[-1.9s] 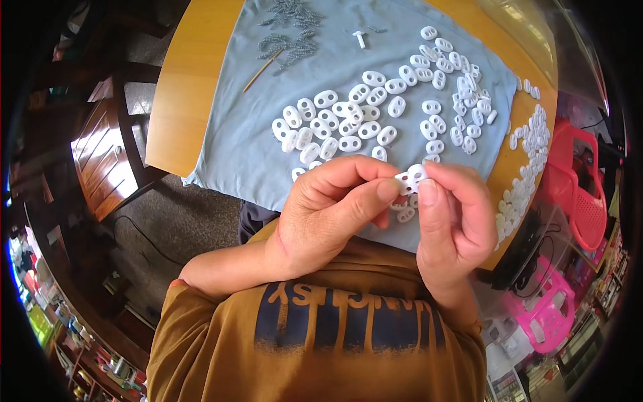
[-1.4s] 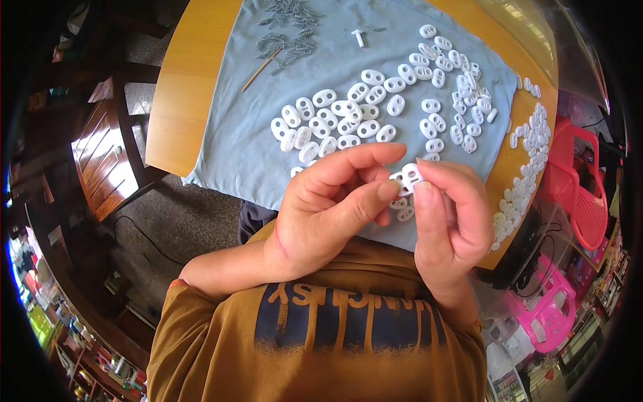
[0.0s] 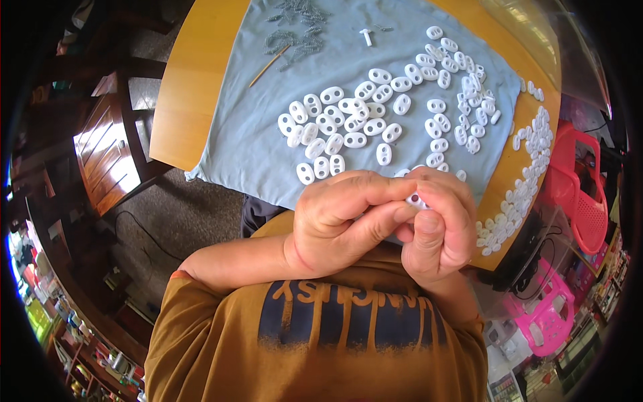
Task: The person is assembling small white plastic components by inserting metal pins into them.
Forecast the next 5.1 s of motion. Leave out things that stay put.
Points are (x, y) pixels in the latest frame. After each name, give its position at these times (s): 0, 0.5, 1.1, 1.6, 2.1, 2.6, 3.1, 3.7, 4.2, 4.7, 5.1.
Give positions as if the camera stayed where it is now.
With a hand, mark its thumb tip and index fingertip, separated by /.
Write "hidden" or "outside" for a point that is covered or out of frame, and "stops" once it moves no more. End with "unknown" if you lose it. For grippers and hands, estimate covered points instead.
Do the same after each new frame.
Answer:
white plastic plunger insert: hidden hidden hidden hidden hidden hidden hidden hidden hidden (271, 117) (288, 138)
left hand: (404, 218)/(417, 184) (394, 198)/(415, 174) outside (439, 126)/(467, 122) (449, 120)/(462, 114) (430, 190)/(450, 175) (289, 142)/(290, 122) (302, 164)/(300, 138) (305, 166)/(303, 139) (262, 130)/(268, 108) (275, 150)/(285, 121)
right hand: (418, 210)/(418, 178) (405, 211)/(423, 169) (424, 234)/(431, 221) (407, 232)/(416, 221) (408, 232)/(417, 218) (414, 225)/(417, 215) (398, 120)/(395, 95) (340, 62)/(335, 51) (337, 66)/(333, 56) (335, 70)/(335, 62) (327, 141)/(328, 125)

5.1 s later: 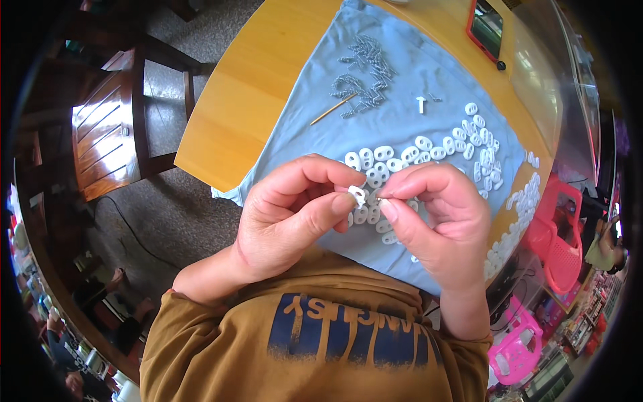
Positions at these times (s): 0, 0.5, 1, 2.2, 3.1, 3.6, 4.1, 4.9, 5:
white plastic plunger insert: (358, 195) (371, 210) (371, 205) (390, 212) (397, 223) (389, 251) (391, 254) (381, 257) (376, 258)
small metal spring: (380, 200) (383, 202) (380, 209) (395, 215) (406, 224) (400, 255) (395, 256) (388, 256) (383, 256)
left hand: (345, 204)/(356, 178) (358, 216)/(366, 200) (359, 212)/(371, 193) (372, 218)/(383, 204) (378, 227)/(390, 214) (375, 257)/(391, 263) (365, 261)/(380, 246) stops
right hand: (387, 202)/(395, 192) (387, 217)/(395, 203) (388, 213)/(398, 205) (399, 221)/(409, 212) (413, 240)/(415, 225) (409, 258)/(398, 251) (405, 256)/(401, 251) (441, 245)/(450, 239) (466, 234)/(474, 227)

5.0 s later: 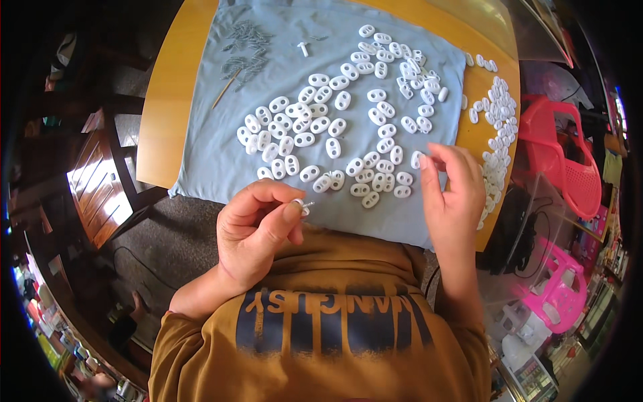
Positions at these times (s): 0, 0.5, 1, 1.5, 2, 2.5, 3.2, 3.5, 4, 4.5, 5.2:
white plastic plunger insert: (300, 207) (305, 225) (353, 203) (359, 177) (361, 172) (360, 169) (361, 175) (362, 176) (367, 183) (366, 184) (370, 194)
small metal spring: (308, 204) (314, 222) (366, 201) (371, 177) (371, 169) hidden hidden hidden hidden hidden hidden
white oval two-hole shell: (417, 160) (407, 163) (417, 184) (396, 160) (383, 159) (373, 163) (368, 165) (368, 165) (374, 174) (371, 176) (376, 191)
left hand: (293, 210)/(297, 197) (297, 226)/(300, 213) (342, 204)/(351, 189) (352, 181)/(360, 167) (353, 177)/(357, 165) (354, 177)/(359, 159) (351, 189)/(355, 147) (348, 193)/(359, 149) (358, 204)/(363, 161) (360, 207)/(359, 165) (366, 212)/(362, 186)
right hand: (424, 162)/(430, 150) (413, 170)/(419, 158) (430, 188)/(419, 164) (407, 166)/(386, 143) (394, 165)/(381, 132) (377, 170)/(372, 142) (371, 175)/(365, 136) (366, 184)/(364, 131) (366, 194)/(363, 134) (370, 194)/(359, 140) (375, 199)/(361, 159)

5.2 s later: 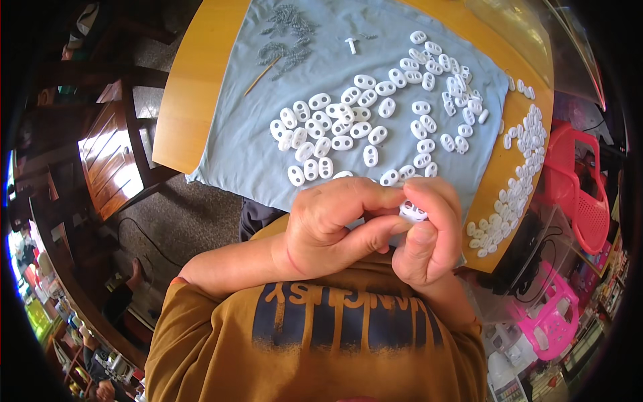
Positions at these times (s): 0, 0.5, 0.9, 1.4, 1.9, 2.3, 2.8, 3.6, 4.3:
white oval two-hole shell: (414, 211) (400, 194) hidden hidden hidden hidden hidden hidden hidden
white plastic plunger insert: hidden hidden hidden hidden hidden hidden (465, 200) (437, 197) (434, 198)
left hand: (399, 228)/(398, 201) (388, 209)/(403, 185) outside (384, 120)/(397, 102) (416, 157)/(434, 148) (439, 151)/(458, 140) (455, 199)/(457, 193) (426, 201)/(433, 188) (420, 207)/(436, 189)
right hand: (413, 220)/(405, 177) (402, 210)/(409, 165) (432, 221)/(454, 190) (436, 214)/(439, 198) (427, 218)/(435, 204) (427, 218)/(436, 205) (465, 213)/(475, 187) (438, 210)/(453, 187) (434, 212)/(447, 194)

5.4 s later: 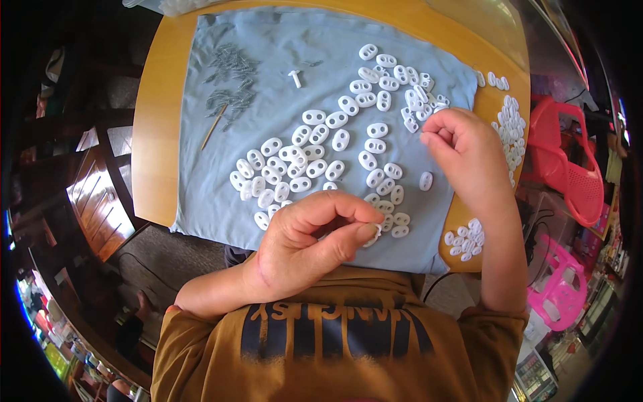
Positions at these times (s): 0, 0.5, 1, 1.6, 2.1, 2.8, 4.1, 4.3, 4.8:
white plastic plunger insert: (376, 231) (364, 233) (359, 204) (362, 215) (361, 212) (359, 216) (351, 217) (355, 219) (357, 218)
small metal spring: hidden hidden (383, 216) (369, 225) (368, 224) (359, 215) (365, 220) stops
left hand: (365, 234)/(373, 223) (350, 237)/(359, 229) (347, 215)/(354, 185) (351, 226)/(358, 203) (350, 225)/(357, 206) (339, 223)/(350, 208) (340, 225)/(346, 204) (344, 227)/(352, 208) (346, 225)/(352, 208)
right hand: (432, 138)/(434, 134) (427, 144)/(435, 142) (393, 223)/(400, 190) (379, 226)/(389, 213) (383, 223)/(383, 211) (372, 224)/(365, 209) (369, 231)/(375, 208) (365, 228)/(371, 217) (402, 208)/(409, 188)

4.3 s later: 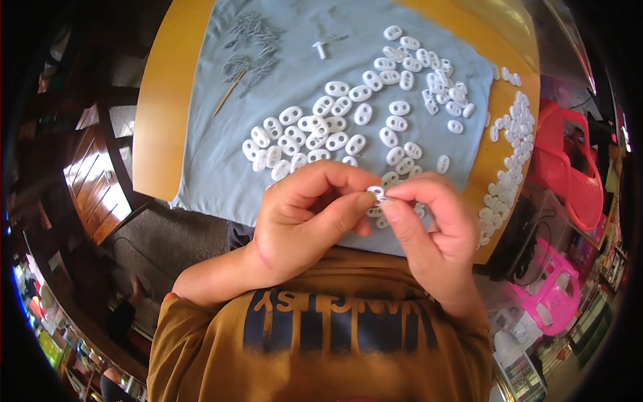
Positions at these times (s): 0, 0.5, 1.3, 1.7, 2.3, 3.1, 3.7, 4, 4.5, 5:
white plastic plunger insert: (376, 194) (376, 194) (367, 208) (386, 225) (383, 235) (371, 210) (373, 196) (373, 199) (386, 206) (392, 215)
small metal spring: (387, 198) (388, 197) (379, 211) (400, 226) (396, 233) (385, 209) (385, 197) (387, 199) hidden hidden
white oval two-hole shell: (455, 127) (455, 127) (449, 139) (426, 210) (407, 236) (387, 221) (401, 199) (401, 201) (401, 203) (404, 209)
left hand: (363, 203)/(373, 183) (364, 201)/(372, 183) (355, 212)/(360, 194) (375, 231)/(384, 207) (367, 242)/(382, 214) (353, 217)/(365, 189) (359, 203)/(371, 180) (363, 205)/(373, 186) (375, 218)/(385, 192) (379, 223)/(393, 174)
right hand: (386, 204)/(393, 192) (422, 185)/(430, 166) (447, 148)/(453, 134) (436, 217)/(428, 191) (426, 242)/(411, 213) (393, 228)/(391, 199) (417, 198)/(408, 177) (409, 202)/(408, 183) (405, 203)/(408, 187) (399, 222)/(411, 193)

